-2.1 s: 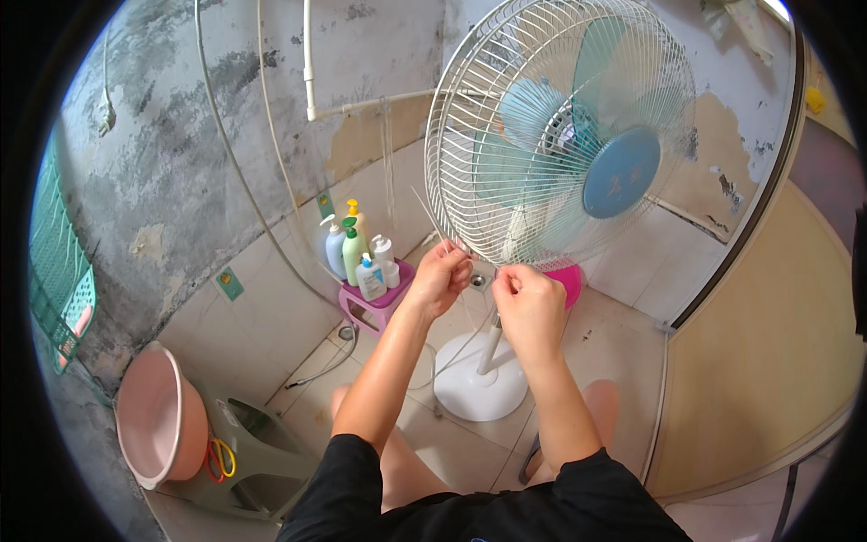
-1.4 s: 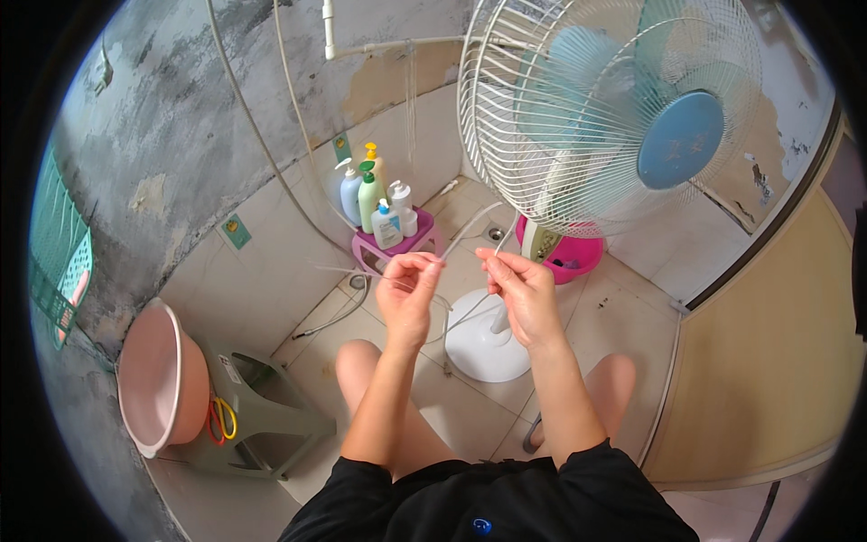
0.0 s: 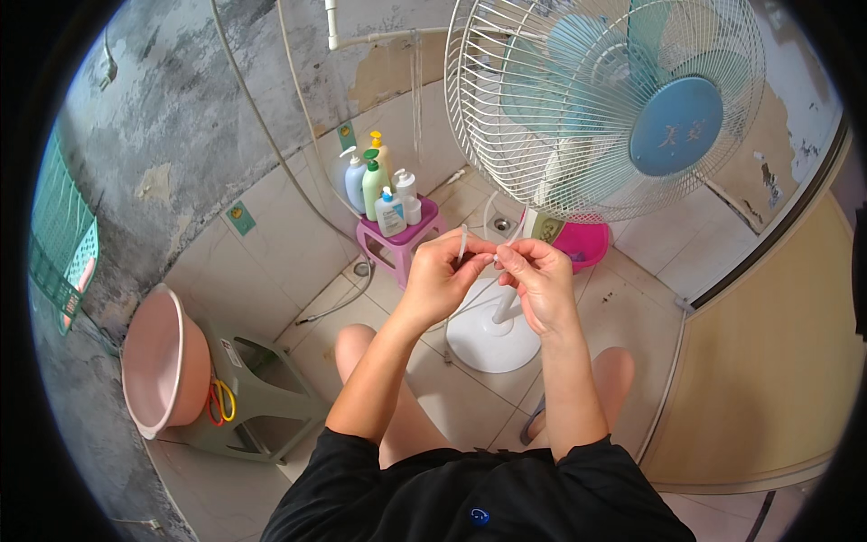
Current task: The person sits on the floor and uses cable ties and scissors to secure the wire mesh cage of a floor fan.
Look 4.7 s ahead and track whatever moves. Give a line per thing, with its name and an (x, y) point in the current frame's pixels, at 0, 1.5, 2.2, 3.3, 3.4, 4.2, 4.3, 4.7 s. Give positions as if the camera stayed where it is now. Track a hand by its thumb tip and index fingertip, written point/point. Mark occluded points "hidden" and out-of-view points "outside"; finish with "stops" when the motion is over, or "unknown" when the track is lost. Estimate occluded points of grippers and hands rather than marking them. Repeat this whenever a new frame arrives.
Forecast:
white cable tie: (496, 247) (497, 234) (514, 236) (509, 248) (509, 252) (506, 254) (506, 241) (514, 278)
white cable tie: (463, 245) (450, 219) (462, 269) (475, 273) (477, 280) (444, 236) (461, 212) (453, 185)
left hand: (490, 257)/(494, 250) (486, 249)/(490, 245) (496, 252)/(501, 238) (493, 249)/(506, 234) (495, 256)/(507, 243) (482, 236)/(481, 240) (490, 227)/(490, 245) (502, 215)/(509, 231)
right hand: (504, 250)/(501, 250) (500, 256)/(504, 246) (514, 260)/(521, 255) (509, 222)/(492, 229) (508, 225)/(492, 229) (503, 229)/(492, 242) (502, 235)/(497, 249) (507, 240)/(507, 251)

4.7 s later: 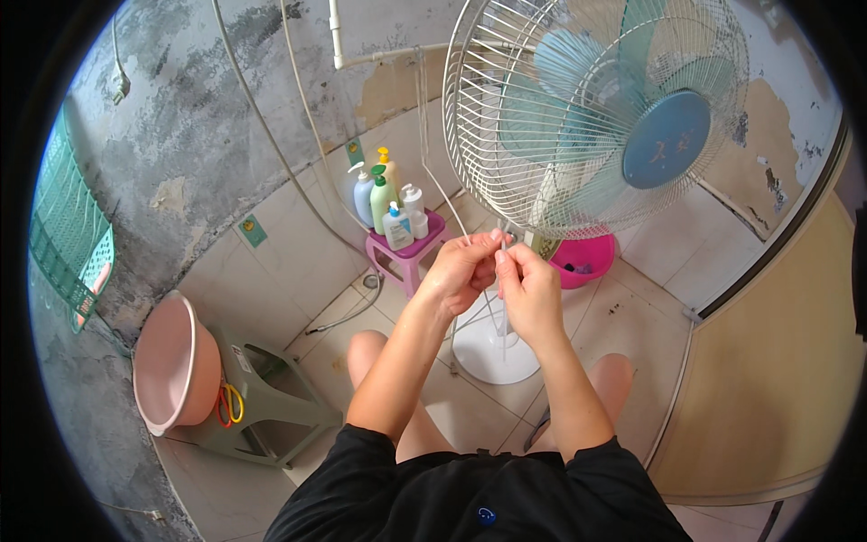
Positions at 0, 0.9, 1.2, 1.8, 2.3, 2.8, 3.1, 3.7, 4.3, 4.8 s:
white pedestal fan with blue blades and wire cage: (589, 134) (589, 134) (589, 134) (591, 111) (578, 112) (581, 111) (587, 113) (594, 106) (601, 110) (602, 107)
white cable tie: (504, 291) (497, 315) (485, 241) (476, 261) (467, 279) stops
white cable tie: (448, 203) (447, 199) (412, 202) (392, 159) (397, 174) (388, 172) (381, 185) (408, 171) (404, 173) (400, 175)
left hand: (495, 230)/(503, 246) (490, 216)/(482, 211) (466, 198)/(456, 183) (445, 165)/(447, 169) (434, 163)/(443, 176) (431, 155)/(441, 164) (426, 159)/(435, 172) (438, 154)/(449, 168) (439, 156)/(451, 173) (432, 151)/(436, 154)
right hand: (499, 254)/(501, 265) (489, 245)/(484, 253) (495, 247)/(491, 252) (651, 220)/(673, 223) (649, 208)/(641, 204) (649, 206)/(640, 206) (604, 209)/(633, 191) (502, 116)/(515, 94) (503, 113)/(527, 98) (519, 101)/(518, 81)

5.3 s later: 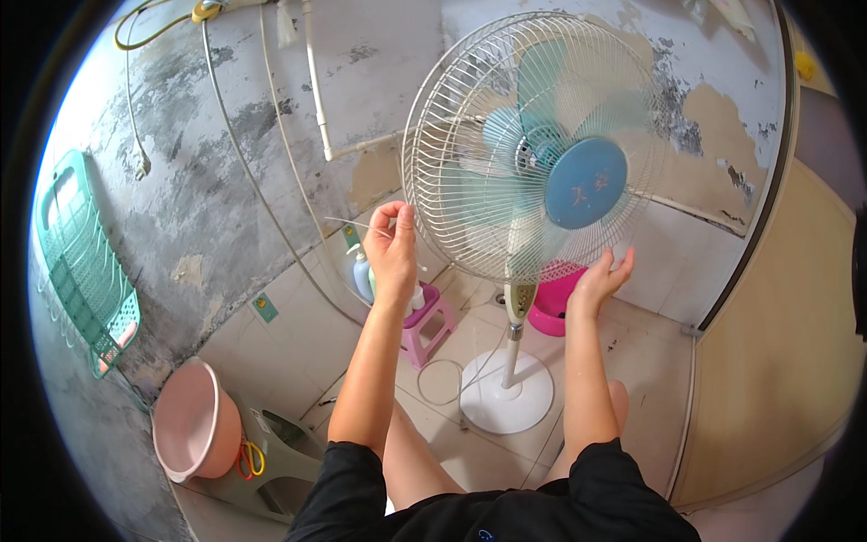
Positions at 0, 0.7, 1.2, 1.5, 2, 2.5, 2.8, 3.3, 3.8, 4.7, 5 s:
white pedestal fan with blue blades and wire cage: (534, 171) (522, 171) (526, 179) (527, 199) stops
scissors with red and yellow handles: (249, 457) (249, 457) (249, 457) (249, 457) (249, 457) (249, 457) (249, 457) (251, 460) (314, 413) (545, 384) (543, 387)
white cable tie: (448, 329) (448, 329) (448, 329) (499, 303) (477, 293) (484, 305) (513, 335) (513, 335) (513, 335) (513, 335) (493, 288)
white cable tie: (366, 225) (350, 222) (365, 243) (417, 273) (445, 278) (450, 301) (360, 398) (271, 492) (309, 466) (450, 286) (460, 277)
left hand: (405, 208)/(408, 211) (392, 206)/(396, 210) (400, 224)/(405, 224) (450, 287)/(449, 284) (469, 299)/(470, 290) (467, 302)/(468, 290) (319, 387)/(322, 383) (256, 474)/(267, 477) (316, 454)/(329, 454) (467, 294)/(461, 280) (474, 283)/(478, 272)
right hand: (610, 248)/(630, 247) (606, 244)/(578, 243) (601, 259)/(574, 256) (513, 299)/(506, 298) (482, 296)/(487, 291) (482, 301)/(485, 301) (410, 376)/(413, 374) (314, 457)/(315, 458) (341, 434)/(328, 430) (523, 406)/(537, 386) (532, 401)/(548, 395)

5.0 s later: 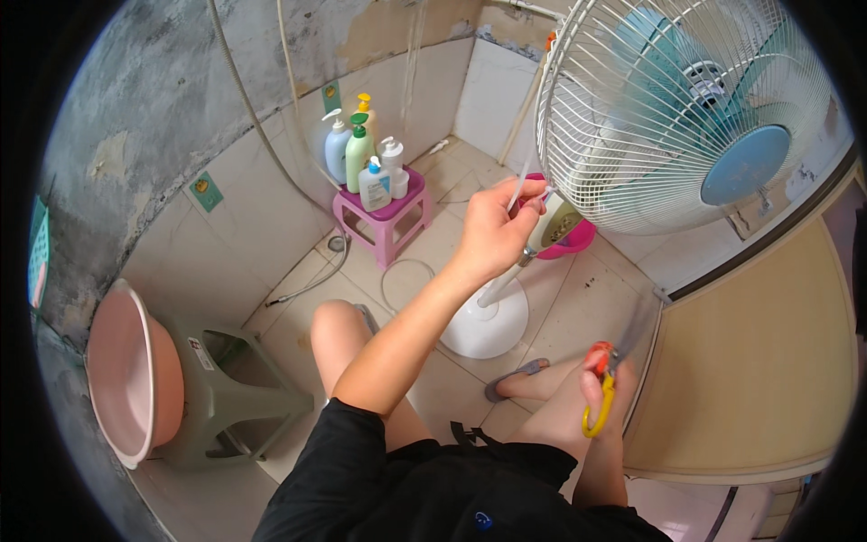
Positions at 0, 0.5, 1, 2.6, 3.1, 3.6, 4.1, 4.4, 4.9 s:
white pedestal fan with blue blades and wire cage: (671, 130) (671, 130) (671, 130) (650, 105) (630, 133) (674, 116) (640, 103) (640, 95) (663, 105)
scissors with red and yellow handles: (610, 369) (555, 314) (559, 310) (556, 320) (491, 334) (494, 331) (496, 354) stops
white cable tie: (539, 207) (544, 216) (496, 314) (469, 295) (469, 295) (469, 295) (469, 295) (483, 266) (507, 217)
white cable tie: (519, 187) (524, 210) (529, 211) (499, 178) (442, 160) (487, 202) (425, 131) (419, 144) (421, 123)
left hand: (540, 203)/(545, 188) (548, 225)/(553, 213) (549, 224)/(551, 212) (538, 199)/(527, 188) (515, 177)/(510, 180) (549, 208)/(554, 185) (482, 120)/(489, 122) (514, 144)/(508, 145) (507, 137)/(502, 143)
right hand: (577, 372)/(594, 367) (531, 321)/(547, 335) (536, 312)/(557, 333) (527, 321)/(539, 335) (475, 343)/(487, 349) (482, 334)/(487, 329) (661, 253)/(650, 224) (667, 221)/(643, 197) (537, 216)/(532, 208)

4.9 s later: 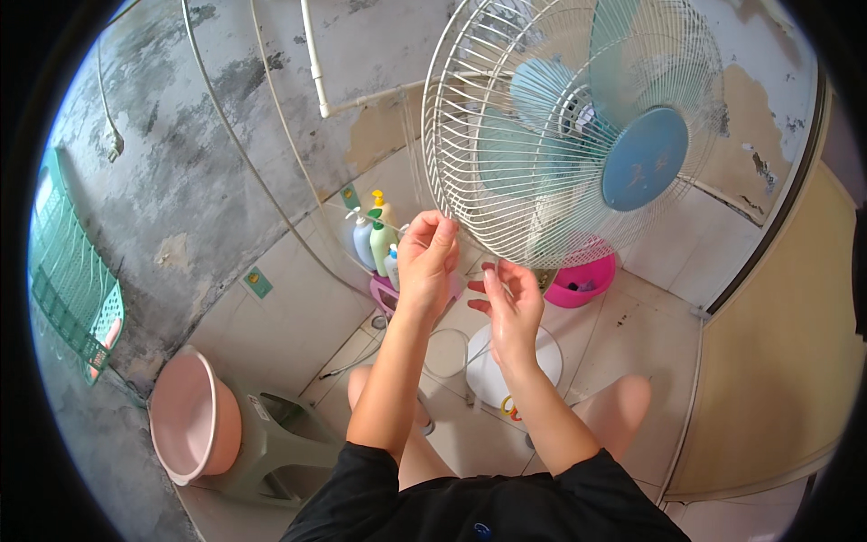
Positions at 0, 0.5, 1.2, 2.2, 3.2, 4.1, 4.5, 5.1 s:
white cable tie: (496, 276) (509, 283) hidden hidden hidden (509, 296) stops
white cable tie: (385, 225) (381, 216) (386, 224) (398, 213) (360, 198) (494, 302) (536, 335) (661, 277)
left hand: (445, 220)/(446, 224) (448, 219)/(449, 222) (453, 224)/(455, 227) (457, 208)/(449, 195) (400, 180)/(415, 197) (419, 253)/(438, 253) (523, 338)/(538, 335) (601, 306)/(583, 277)
right hand: (494, 272)/(496, 266) (508, 271)/(503, 269) (515, 254)/(513, 230) (513, 234)/(525, 237) (649, 216)/(641, 203) (649, 225)/(641, 216) (553, 346)/(549, 331) (675, 286)/(658, 283)

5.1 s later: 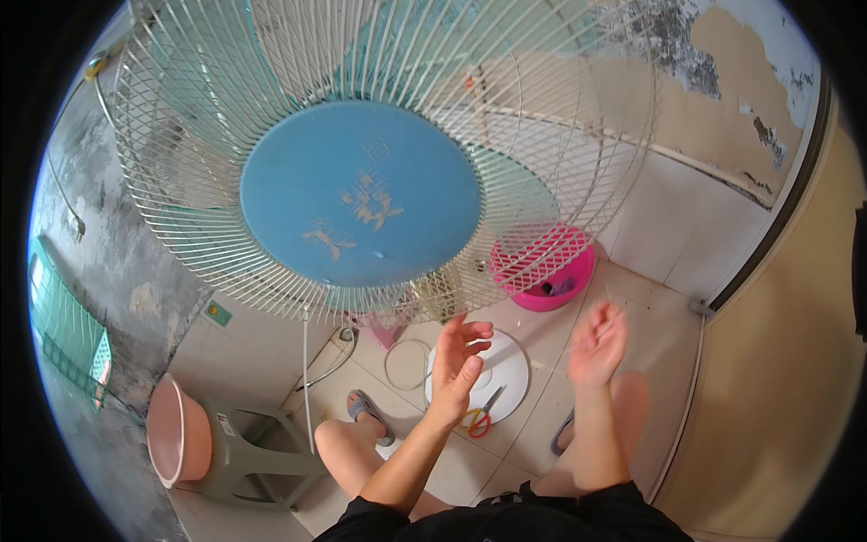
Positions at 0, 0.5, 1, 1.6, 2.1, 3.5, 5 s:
white pedestal fan with blue blades and wire cage: (393, 173) (380, 160) (378, 160) (385, 158) (364, 170) (375, 153) (377, 162)
white cable tie: (604, 304) (590, 253) (584, 245) (638, 167) (618, 208) (551, 167) (531, 139)
left hand: (479, 361)/(474, 315) (476, 302)/(497, 288) (465, 296)/(485, 269) (454, 308)/(469, 287) (447, 315)/(452, 282) (188, 257)/(182, 252) (207, 287)/(185, 289)
right hand: (625, 316)/(600, 312) (602, 186)/(583, 184) (588, 193)/(566, 182) (560, 198)/(572, 197) (563, 236)/(563, 223) (560, 141)/(546, 140) (552, 158)/(554, 161)

